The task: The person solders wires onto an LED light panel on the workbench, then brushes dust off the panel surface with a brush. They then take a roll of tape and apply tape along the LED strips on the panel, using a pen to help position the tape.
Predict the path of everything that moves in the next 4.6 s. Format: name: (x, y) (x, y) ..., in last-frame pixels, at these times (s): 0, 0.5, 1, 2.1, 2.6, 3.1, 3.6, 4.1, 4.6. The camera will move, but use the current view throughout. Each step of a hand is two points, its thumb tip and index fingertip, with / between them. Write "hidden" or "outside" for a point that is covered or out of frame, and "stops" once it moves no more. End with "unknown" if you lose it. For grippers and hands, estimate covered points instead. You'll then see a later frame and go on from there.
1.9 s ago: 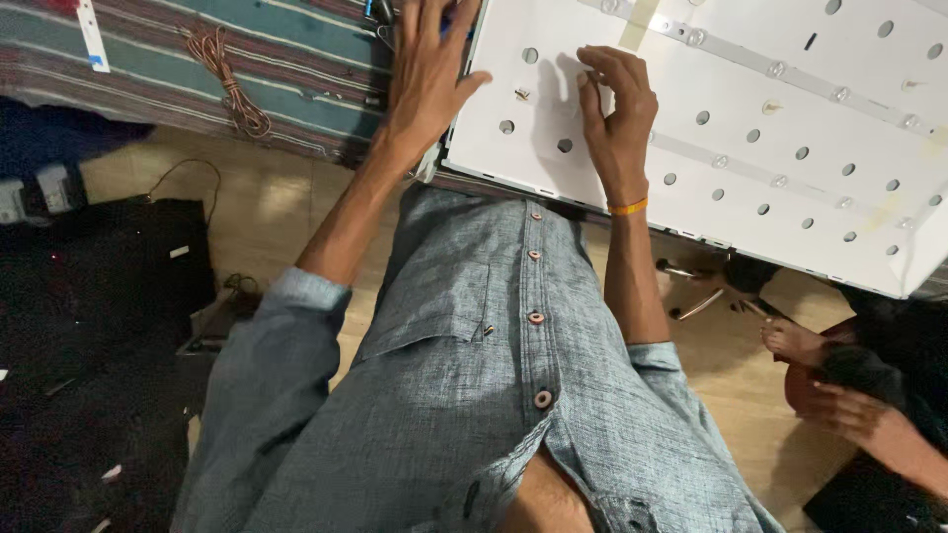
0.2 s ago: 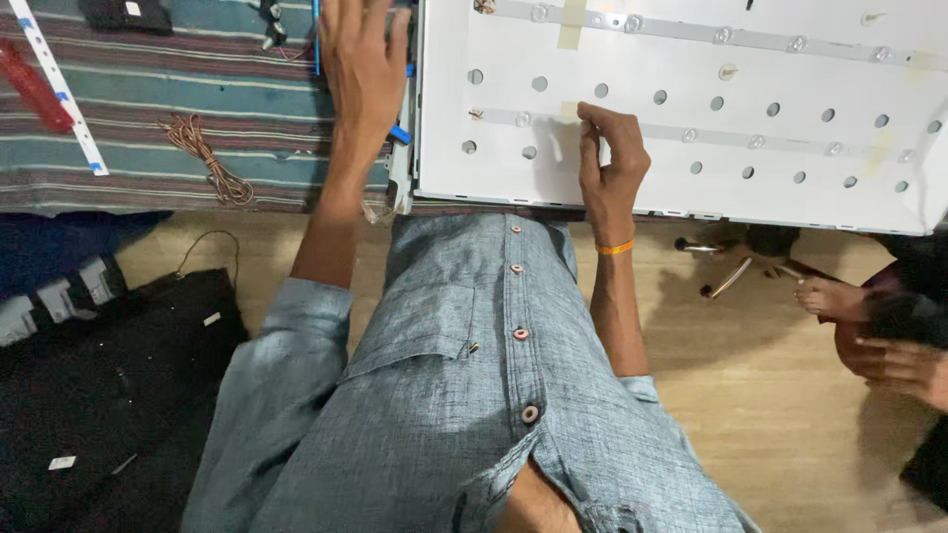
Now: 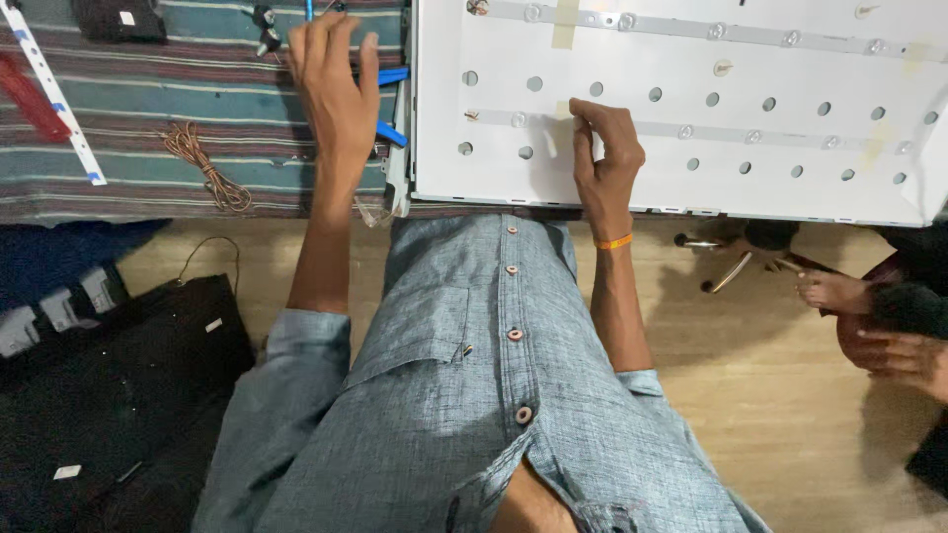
small round dark blue object: hidden hidden hidden (180, 67) (226, 48) stops
drawer with curved metal handle: hidden hidden hidden hidden hidden hidden hidden (672, 141) (628, 167)
left hand: (374, 39)/(359, 22) (381, 100)/(371, 83) (342, 89)/(366, 75) (143, 41)/(127, 29) (274, 23)/(267, 4) (496, 137)/(490, 122) (541, 157)/(536, 147) (518, 190)/(516, 184) (489, 204)/(484, 185)

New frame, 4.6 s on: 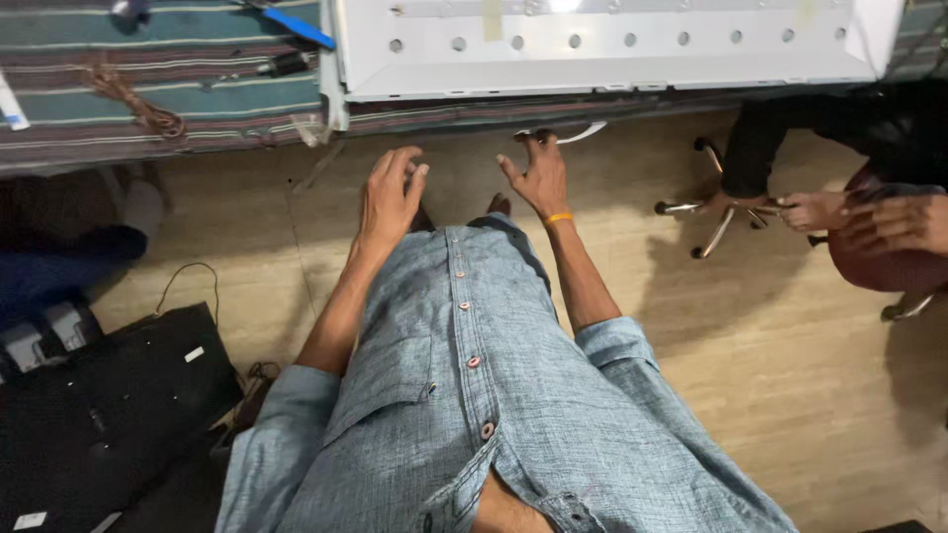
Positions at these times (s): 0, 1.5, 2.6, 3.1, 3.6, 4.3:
wide paintbrush with red handle: hidden (748, 196) (762, 93) (678, 34) outside (459, 84)
drawer with curved metal handle: (560, 129) (565, 188) hidden hidden hidden hidden
left hand: (424, 170)/(417, 153) (499, 223)/(492, 195) (315, 53)/(317, 49) (240, 73)/(239, 71) (264, 109)/(264, 105) (231, 114)/(241, 111)
right hand: (499, 158)/(518, 134) (786, 217)/(787, 201) (782, 75)/(800, 48) (671, 46)/(670, 23) outside (498, 92)/(477, 64)

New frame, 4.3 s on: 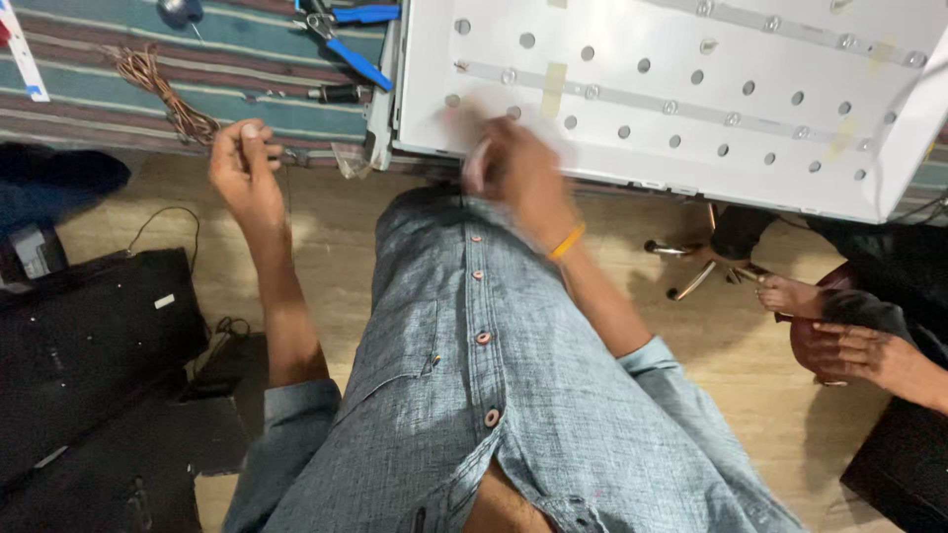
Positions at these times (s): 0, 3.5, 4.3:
wide paintbrush with red handle: (480, 145) hidden (447, 173)
left hand: (250, 129)/(260, 126) (248, 151)/(258, 143) (239, 117)/(246, 107)

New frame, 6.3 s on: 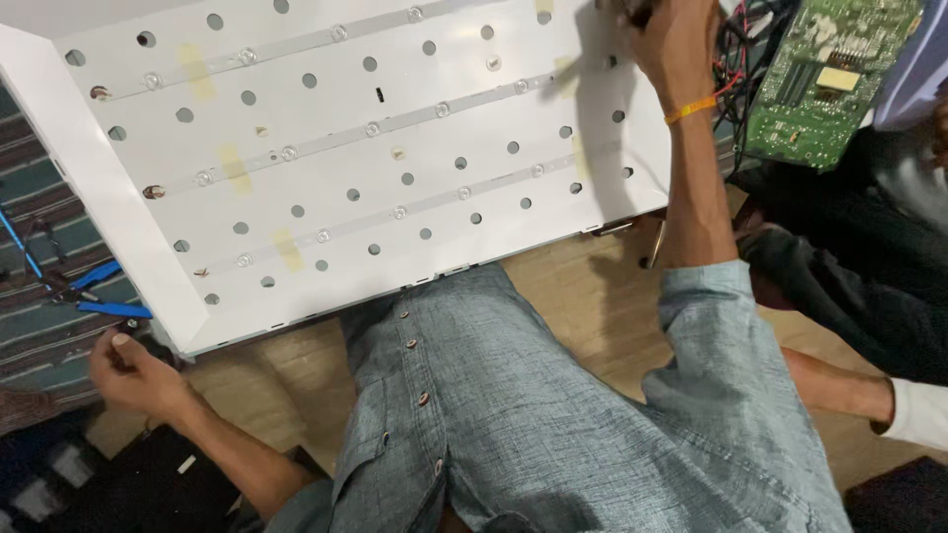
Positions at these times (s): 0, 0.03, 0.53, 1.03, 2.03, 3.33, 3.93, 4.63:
wide paintbrush with red handle: (637, 10) (639, 21) (515, 49) (663, 98) (594, 233) (36, 311) (52, 323) hidden
left hand: (119, 340)/(117, 337) (115, 342)/(113, 340) (70, 292)/(79, 292) (87, 311)/(96, 303) (102, 338)/(110, 332) (83, 281)/(64, 267) (501, 405)/(496, 389) (654, 441)/(645, 423)
right hand: (633, 51)/(644, 44) (633, 51)/(644, 44) (525, 31)/(537, 26) (679, 73)/(704, 72) (580, 266)/(601, 242) (421, 312)/(421, 296) (522, 377)/(526, 367) (654, 420)/(649, 419)

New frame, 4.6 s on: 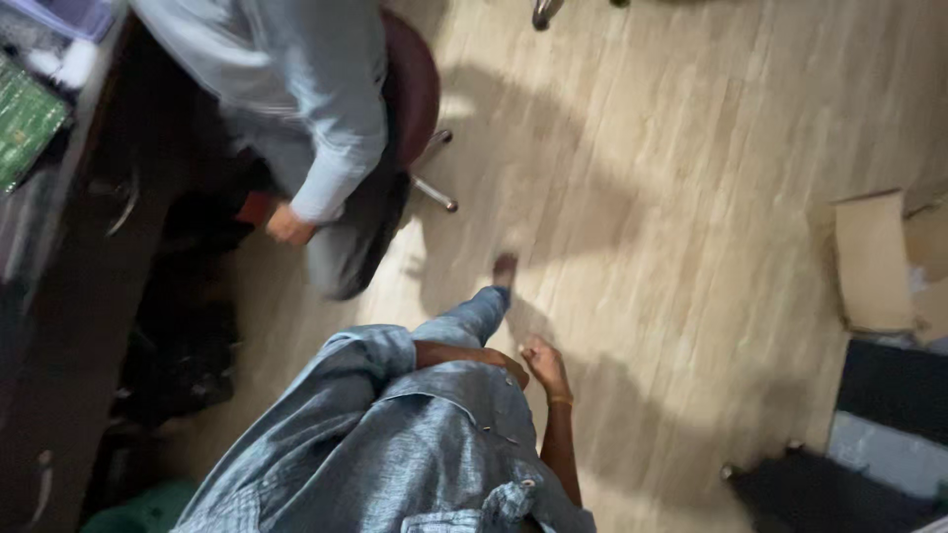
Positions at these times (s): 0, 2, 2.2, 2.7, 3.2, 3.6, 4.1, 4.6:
left hand: (527, 360)/(518, 348) outside outside outside outside outside outside outside
right hand: (516, 338)/(521, 338) outside outside outside outside outside outside outside

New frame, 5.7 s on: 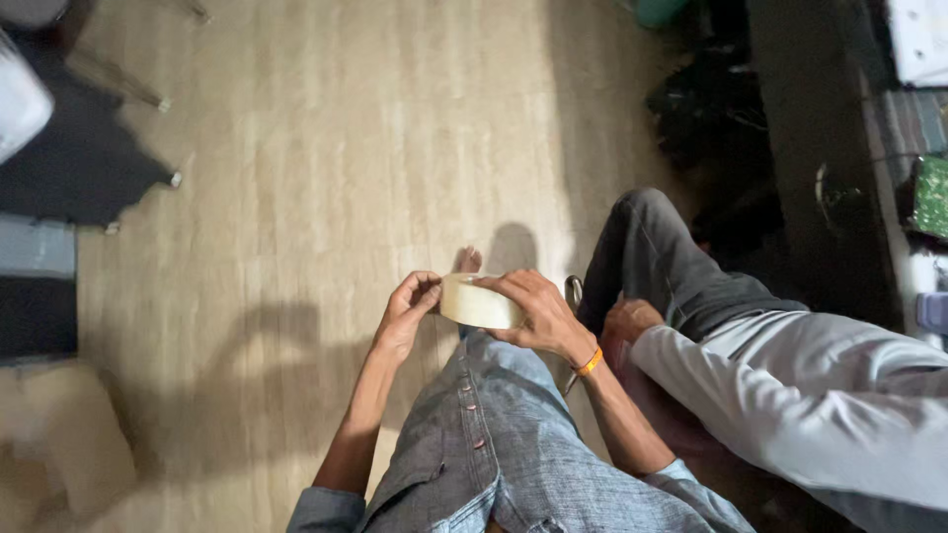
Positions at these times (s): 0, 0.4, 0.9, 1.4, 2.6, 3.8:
roll of clear packing tape: (481, 302) (561, 101) outside outside outside outside
left hand: (436, 288)/(440, 285) (507, 77)/(510, 73) outside outside outside outside
right hand: (494, 332)/(481, 282) (560, 130)/(589, 93) outside outside outside outside

